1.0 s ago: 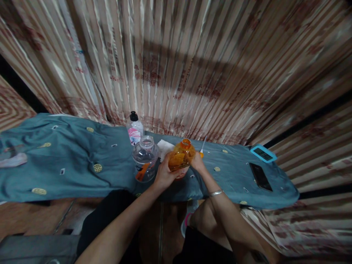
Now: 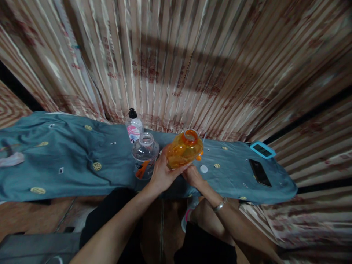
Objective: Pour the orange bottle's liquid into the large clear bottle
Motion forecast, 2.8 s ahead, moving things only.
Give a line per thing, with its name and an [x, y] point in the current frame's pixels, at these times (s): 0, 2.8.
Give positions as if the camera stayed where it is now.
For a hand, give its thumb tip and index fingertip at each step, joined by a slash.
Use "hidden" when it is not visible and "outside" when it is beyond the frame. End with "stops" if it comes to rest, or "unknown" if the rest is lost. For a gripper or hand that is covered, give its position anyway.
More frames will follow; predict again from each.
large clear bottle with silver and orange label: [146, 157] [210, 185]
left hand: [186, 165]/[174, 146] [174, 162]/[167, 149]
right hand: [178, 170]/[177, 170] [187, 199]/[190, 198]

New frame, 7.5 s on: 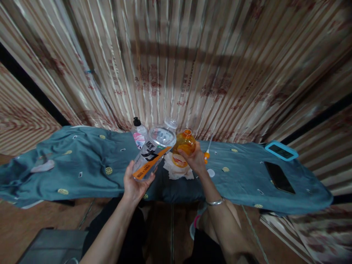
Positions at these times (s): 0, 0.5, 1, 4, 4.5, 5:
large clear bottle with silver and orange label: hidden hidden [156, 155] [151, 153] [149, 154] [146, 154]
right hand: [179, 150]/[188, 142] [178, 155]/[190, 139] [177, 149]/[186, 131] stops

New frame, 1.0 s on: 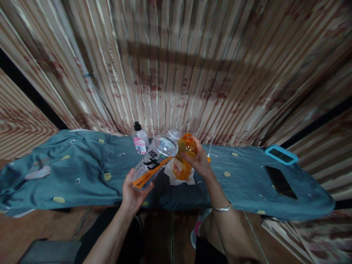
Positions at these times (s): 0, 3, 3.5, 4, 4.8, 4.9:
large clear bottle with silver and orange label: [156, 160] [152, 159] [150, 159] stops
left hand: [134, 171]/[142, 167] [135, 173]/[132, 161] unknown

